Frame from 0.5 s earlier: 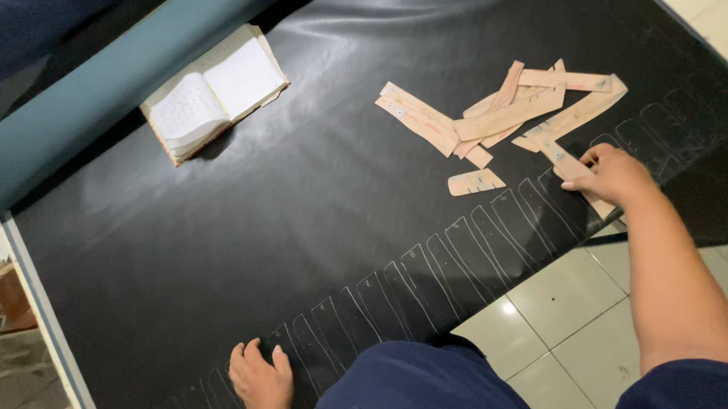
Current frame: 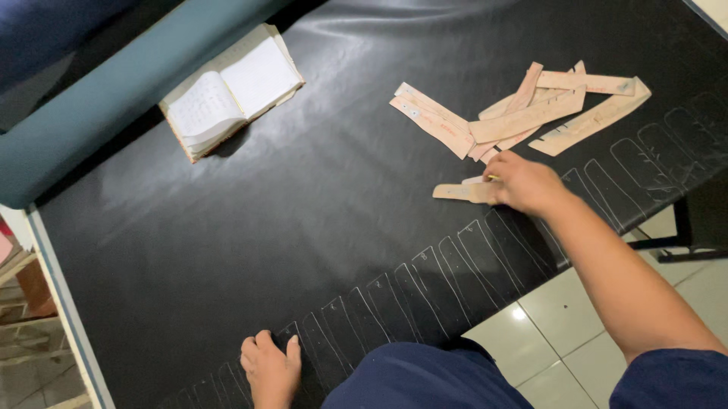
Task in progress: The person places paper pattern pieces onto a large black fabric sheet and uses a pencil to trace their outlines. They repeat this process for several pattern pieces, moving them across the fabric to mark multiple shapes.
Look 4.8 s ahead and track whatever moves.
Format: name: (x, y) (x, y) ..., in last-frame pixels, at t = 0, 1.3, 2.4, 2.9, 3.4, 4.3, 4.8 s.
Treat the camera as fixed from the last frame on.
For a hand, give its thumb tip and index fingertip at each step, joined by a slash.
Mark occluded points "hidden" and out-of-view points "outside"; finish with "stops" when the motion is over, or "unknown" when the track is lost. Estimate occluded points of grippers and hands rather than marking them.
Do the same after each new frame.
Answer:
tapered paper pattern strip: (469, 192) (416, 128) (405, 152) stops
short notched paper pattern piece: (482, 185) (436, 135) (448, 192) stops
long paper pattern strip with red lettering: (433, 117) (433, 117) (438, 117) (439, 116) (435, 113) (421, 146) (412, 140)
left hand: (295, 341)/(263, 334) (331, 328)/(313, 304) stops
right hand: (491, 201)/(491, 179) (445, 157)/(462, 132) (456, 156)/(475, 146) (477, 153)/(493, 140) (459, 139)/(469, 122) (456, 188)/(468, 172) (498, 182)/(499, 177)

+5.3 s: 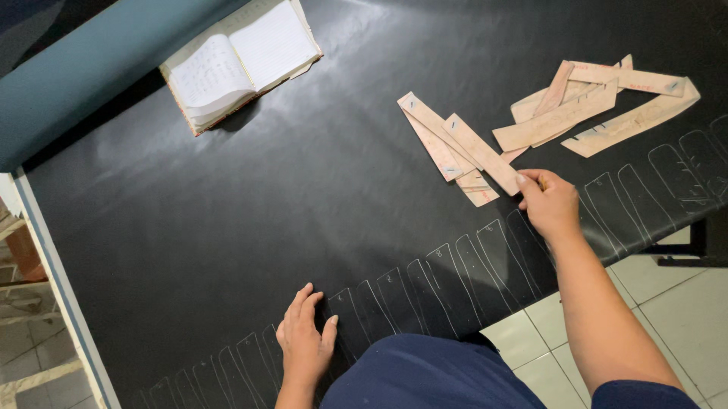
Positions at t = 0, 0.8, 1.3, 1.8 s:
wide curved notched paper pattern strip: (555, 119) (567, 129) (541, 144) (499, 155)
narrow pinkish paper pattern strip: (553, 92) (564, 99) (552, 108) (495, 118)
right hand: (517, 179)/(515, 177) (514, 155)/(517, 136) (519, 168)/(547, 153) (616, 96)/(633, 60)

